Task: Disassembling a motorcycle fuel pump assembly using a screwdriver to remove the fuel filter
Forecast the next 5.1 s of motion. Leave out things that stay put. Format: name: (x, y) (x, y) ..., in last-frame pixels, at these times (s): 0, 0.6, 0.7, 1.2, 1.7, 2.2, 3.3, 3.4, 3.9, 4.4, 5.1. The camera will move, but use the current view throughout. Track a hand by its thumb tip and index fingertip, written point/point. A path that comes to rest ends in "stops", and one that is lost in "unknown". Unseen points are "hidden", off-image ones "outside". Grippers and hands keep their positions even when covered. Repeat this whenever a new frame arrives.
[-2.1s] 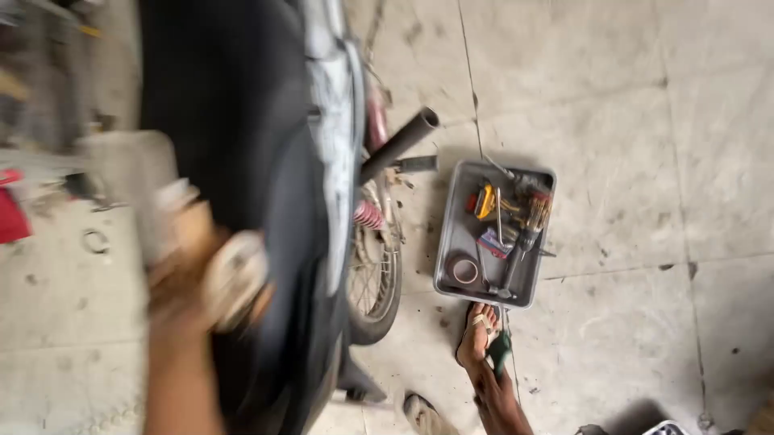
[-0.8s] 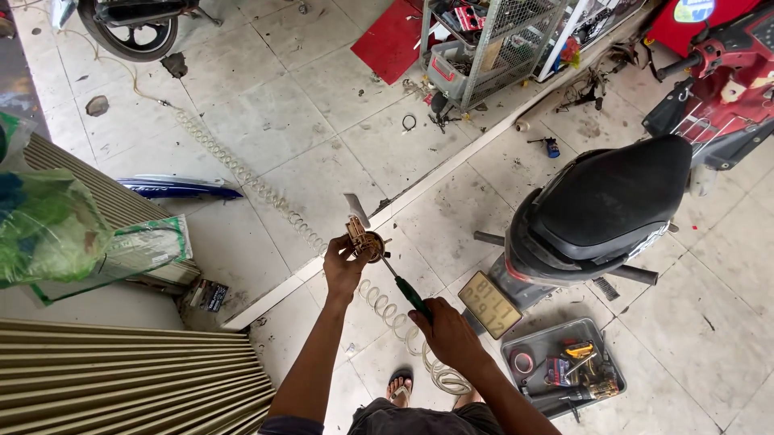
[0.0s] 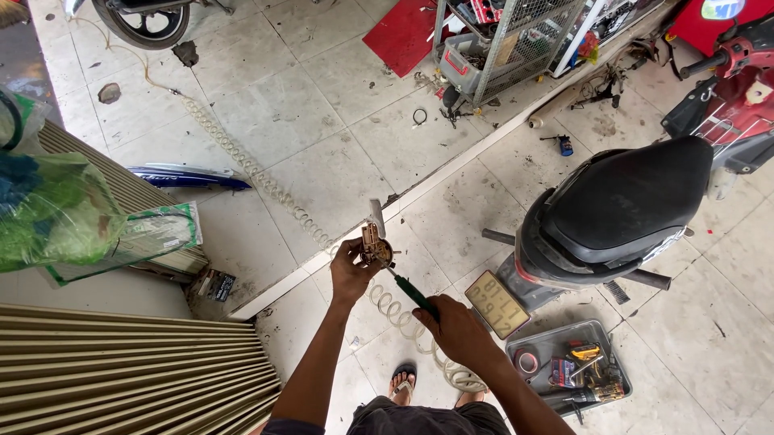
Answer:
green air blow gun: (412, 294) (419, 289) (418, 297) (411, 297) (414, 290) (408, 290) (422, 296) (418, 295) (403, 293) (421, 292) (432, 287)
coiled air hose: (305, 221) (302, 219) (301, 219) (304, 206) (303, 207) (302, 206) (306, 199) (304, 200) (301, 210) (304, 208) (310, 208)
left hand: (382, 263)/(366, 243) (379, 261)/(364, 241) (377, 263)/(363, 241) (361, 251)/(354, 235) (362, 251)/(354, 235) (365, 247)/(349, 237) (357, 247)/(350, 236) (358, 246)/(351, 236) (365, 245)/(363, 243) (364, 251)/(356, 243) (363, 253)/(353, 243)
right hand: (417, 310)/(426, 315) (420, 304)/(431, 317) (423, 312)/(435, 322) (418, 311)/(427, 327) (419, 304)/(430, 325) (412, 301)/(427, 325) (425, 314)/(438, 327) (421, 313)/(436, 325) (406, 309)/(424, 322) (424, 312)/(439, 327) (435, 304)/(450, 320)

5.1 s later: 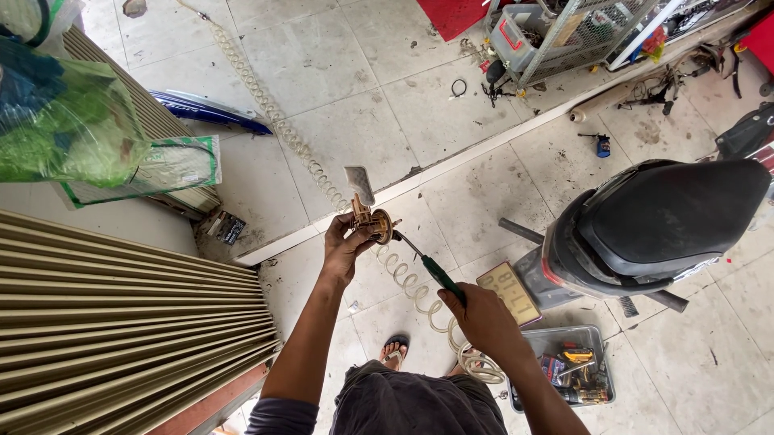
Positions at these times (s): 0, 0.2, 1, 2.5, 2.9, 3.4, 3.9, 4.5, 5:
fuel pump assembly with filter: (371, 221) (370, 222) (370, 225) (367, 228) (366, 228) (367, 211) (359, 191) (333, 163) (281, 146)
green air blow gun: (439, 274) (438, 274) (437, 277) (446, 279) (446, 276) (437, 256) (420, 201) (385, 140) (361, 119)
coiled air hose: (321, 179) (321, 180) (319, 179) (316, 181) (315, 181) (314, 155) (323, 123) (287, 88) (242, 75)
left hand: (368, 231)/(357, 219) (367, 233)/(356, 220) (366, 236)/(356, 222) (366, 243)/(354, 222) (366, 243)/(355, 223) (374, 231)/(357, 207) (362, 213)/(351, 187) (337, 183)/(326, 159) (287, 146)/(273, 156)
right hand: (442, 292)/(453, 308) (442, 293)/(454, 310) (438, 295)/(450, 308) (449, 297)/(460, 313) (450, 294)/(461, 308) (448, 271)/(459, 284) (432, 212)/(439, 221) (396, 148)/(419, 158) (372, 116)/(392, 123)

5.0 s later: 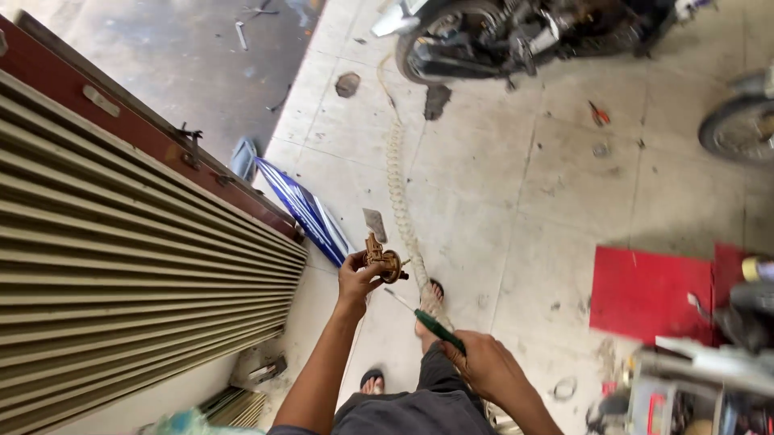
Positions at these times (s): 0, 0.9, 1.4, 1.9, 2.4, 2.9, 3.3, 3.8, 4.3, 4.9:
fuel pump assembly with filter: (381, 259) (273, 145) outside outside outside outside outside outside outside outside
green air blow gun: (435, 327) (326, 147) outside outside outside outside outside outside outside outside
coiled air hose: (399, 205) (305, 131) outside outside outside outside outside outside outside outside
left hand: (380, 266)/(370, 256) (265, 145)/(266, 150) outside outside outside outside outside outside outside outside
right hand: (440, 342)/(456, 359) (328, 158)/(355, 168) outside outside outside outside outside outside outside outside

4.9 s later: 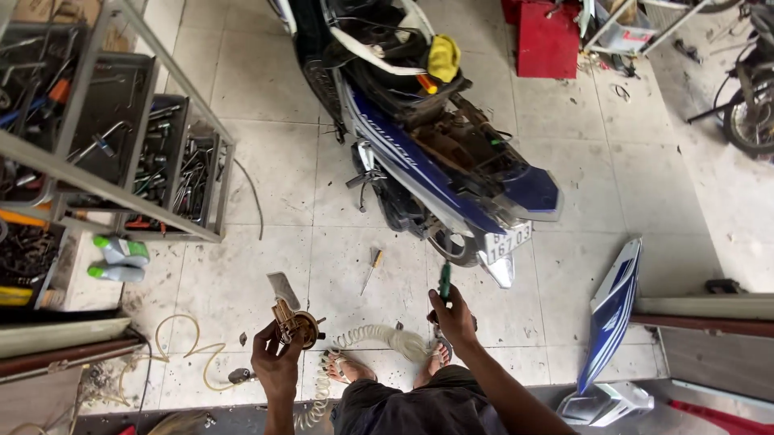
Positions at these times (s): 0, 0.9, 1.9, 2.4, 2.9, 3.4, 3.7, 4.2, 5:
fuel pump assembly with filter: (294, 324) (510, 298) (354, 349) (367, 382) (418, 433) outside outside outside outside
green air blow gun: (445, 283) (563, 387) (413, 282) (353, 226) (351, 280) outside outside outside outside
coiled air hose: (375, 335) (490, 356) (366, 302) (320, 332) (323, 375) outside outside outside outside
yellow-handled screwdriver: (374, 266) (374, 266) (374, 266) (350, 331) (311, 434) outside outside outside outside
left hand: (301, 336)/(278, 326) (512, 316)/(500, 288) (365, 358)/(346, 355) (378, 380)/(365, 395) (421, 421)/outside outside outside outside outside
right hand: (428, 296)/(434, 293) (557, 365)/(552, 383) (405, 297)/(415, 293) (345, 239)/(356, 240) (347, 295)/(352, 292) outside outside outside outside

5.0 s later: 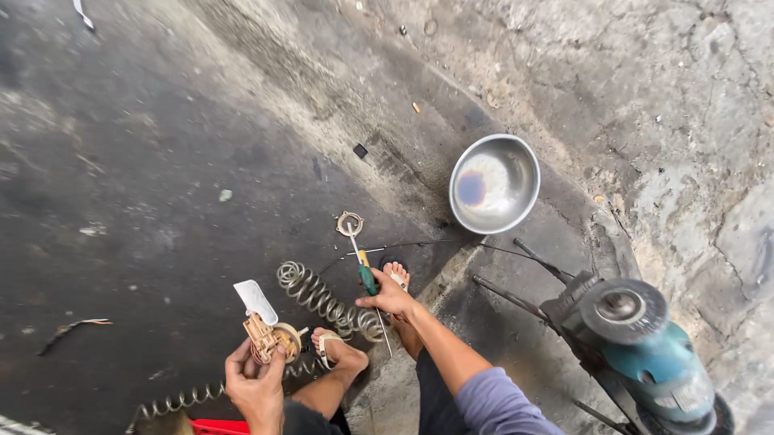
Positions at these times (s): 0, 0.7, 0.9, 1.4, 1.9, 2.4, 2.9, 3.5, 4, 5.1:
fuel pump assembly with filter: (269, 337) (270, 359) (253, 363) (248, 422) (253, 420) (297, 372) (318, 345) (321, 354) (321, 348) (326, 346)
green air blow gun: (368, 279) (350, 309) (348, 309) (376, 304) (380, 347) (338, 378) stops
coiled air hose: (317, 298) (370, 392) (361, 392) (363, 375) (382, 311) (393, 390) stops
yellow-handled screwdriver: (368, 275) (362, 312) (362, 315) (396, 304) (399, 279) stops
brown rubber O-ring: hidden hidden hidden hidden hidden hidden hidden hidden (308, 367) (308, 336)
left hand: (281, 350)/(253, 339) (283, 372)/(257, 360) (268, 378)/(240, 365) outside/(236, 419) (266, 433)/(238, 416) (311, 375)/(293, 367) (330, 353)/(310, 350) (334, 362)/(315, 356) (299, 373)/(307, 354) (314, 355)/(321, 350)
right hand: (362, 301)/(362, 278) (347, 333)/(362, 305) (345, 335)/(358, 304) (381, 330)/(390, 301) (403, 351)/(393, 334) (324, 381)/(326, 372) (339, 340)/(339, 336) (333, 350)/(337, 344) (336, 350)/(336, 344) (327, 322)/(331, 322)

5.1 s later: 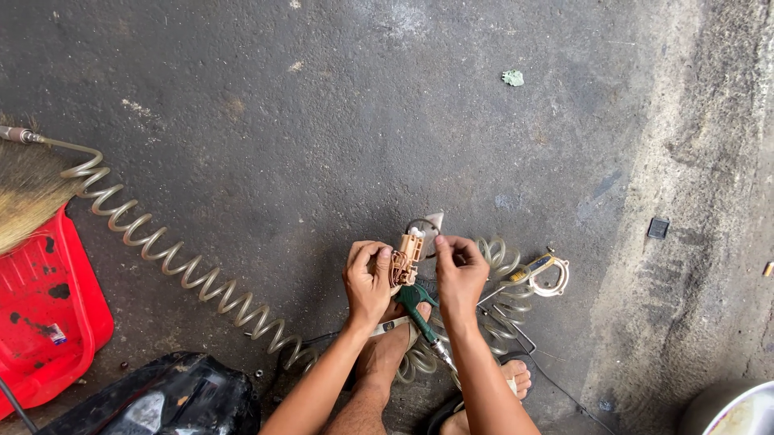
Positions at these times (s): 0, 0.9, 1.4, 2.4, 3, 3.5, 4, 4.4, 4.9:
fuel pump assembly with filter: (408, 257) (391, 253) (388, 255) (401, 282) (398, 285) (411, 301) (416, 313) (419, 317) (422, 326)
brown rubber O-ring: (422, 234) (459, 141) stops
left hand: (386, 248)/(392, 252) (373, 251)/(373, 250) (372, 254)/(373, 250) (375, 268)/(378, 260) (368, 297)/(387, 262) (422, 350)/(401, 280) (429, 358)/(405, 295) (423, 348)/(412, 304) (416, 348)/(418, 313)
right hand: (435, 239)/(437, 243) (427, 309)/(514, 352) (406, 313)/(461, 303) (422, 298)/(436, 238) (411, 307)/(433, 258) (432, 309)/(444, 245) (433, 323)/(446, 247) (462, 312)/(463, 240) (462, 299)/(465, 267)

